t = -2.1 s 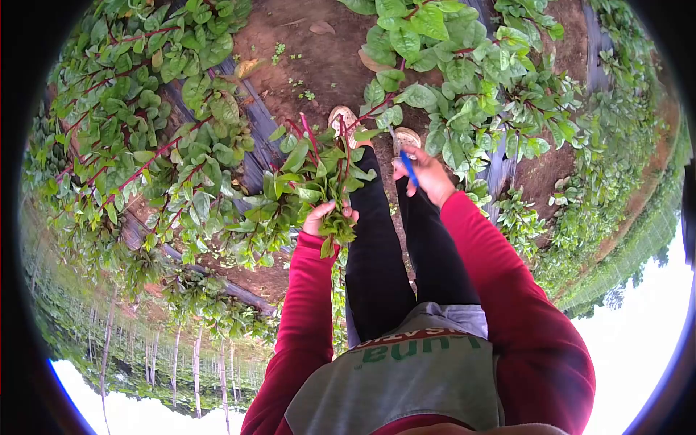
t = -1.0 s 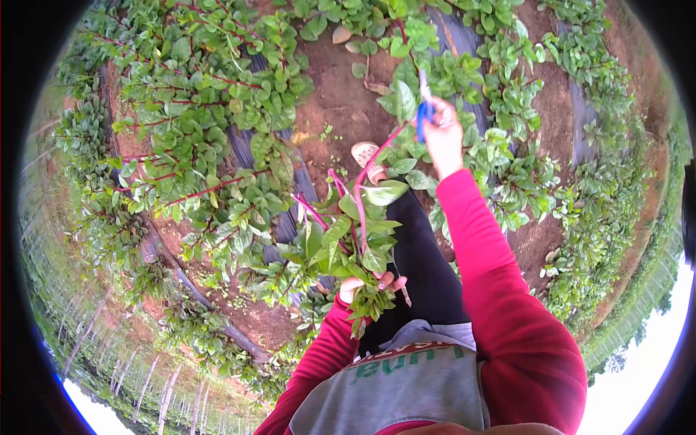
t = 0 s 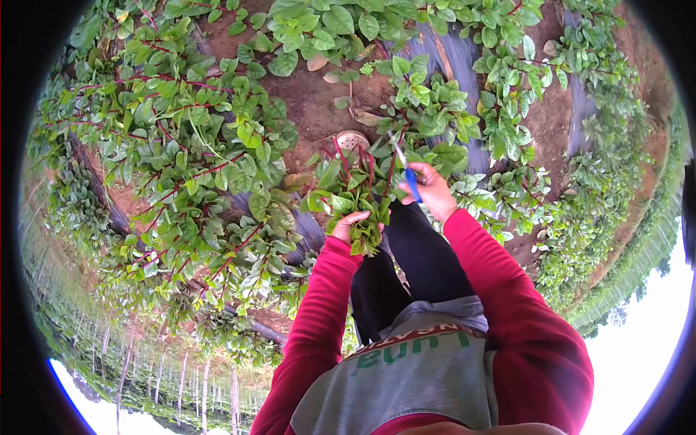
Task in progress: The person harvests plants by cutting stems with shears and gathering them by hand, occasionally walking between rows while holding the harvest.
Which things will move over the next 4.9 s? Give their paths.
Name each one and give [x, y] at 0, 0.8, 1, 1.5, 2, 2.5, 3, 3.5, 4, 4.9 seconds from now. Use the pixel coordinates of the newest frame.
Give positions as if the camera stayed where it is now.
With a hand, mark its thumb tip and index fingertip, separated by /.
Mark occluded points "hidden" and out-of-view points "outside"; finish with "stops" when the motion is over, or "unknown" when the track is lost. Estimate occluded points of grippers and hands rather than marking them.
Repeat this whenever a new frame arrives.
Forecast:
blue-handled scissors: [407, 171] [390, 158] [325, 186] [191, 315] [303, 328] [280, 251] [265, 249] [143, 284] [207, 249] [210, 229]
bunch of red-stemmed leafy greens: [353, 200] [356, 226] [333, 258] [320, 314] [309, 301] [305, 304] [305, 309] [272, 295] [238, 270] [245, 266]
left hand: [365, 209]/[381, 208] [378, 241]/[389, 227] [356, 275]/[360, 255] [334, 322]/[331, 314] [320, 308]/[319, 295] [316, 312]/[315, 303] [321, 322]/[318, 310] [288, 305]/[278, 294] [238, 268]/[232, 259] [241, 261]/[240, 256]
right hand: [404, 181]/[407, 164] [385, 163]/[384, 155] [325, 195]/[322, 180] [199, 318]/[185, 311] [310, 327]/[295, 325] [277, 258]/[282, 246] [266, 257]/[267, 246] [138, 290]/[127, 285] [217, 254]/[202, 244] [206, 234]/[212, 228]

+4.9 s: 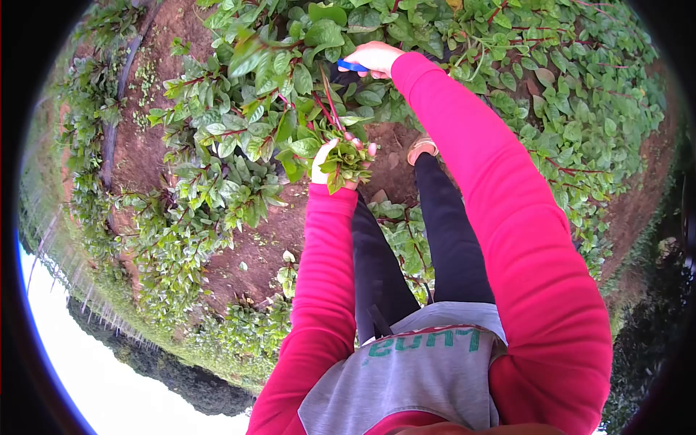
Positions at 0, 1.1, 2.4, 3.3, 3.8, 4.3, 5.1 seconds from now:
blue-handled scissors: [347, 65] [355, 78] [585, 196] [533, 217] [522, 204] [599, 189] [526, 231]
bunch of red-stemmed leafy greens: [329, 145] [341, 153] [499, 211] [528, 196] [528, 188] [530, 201] [517, 189]
left hand: [336, 136]/[345, 135] [341, 149]/[351, 137] [495, 228]/[501, 226] [527, 203]/[525, 205] [525, 199]/[524, 204] [526, 214]/[525, 213] [516, 197]/[516, 204]
right hand: [340, 60]/[342, 65] [352, 69]/[368, 85] [582, 197]/[587, 199] [536, 219]/[531, 213] [528, 199]/[524, 195] [591, 194]/[600, 191] [521, 238]/[530, 227]

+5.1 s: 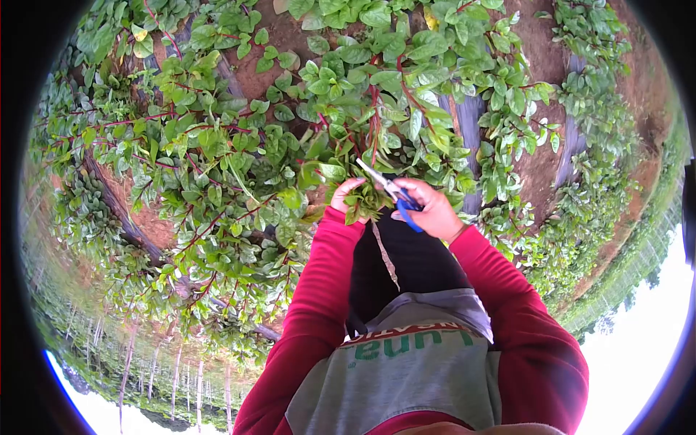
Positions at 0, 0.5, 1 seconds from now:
blue-handled scissors: [395, 192] [386, 106] [441, 139]
bunch of red-stemmed leafy greens: [350, 174] [320, 183] [318, 201]
left hand: [358, 177]/[371, 175] [329, 182]/[343, 181] [318, 209]/[335, 196]
right hand: [396, 209]/[396, 180] [389, 102]/[384, 107] [434, 135]/[437, 126]

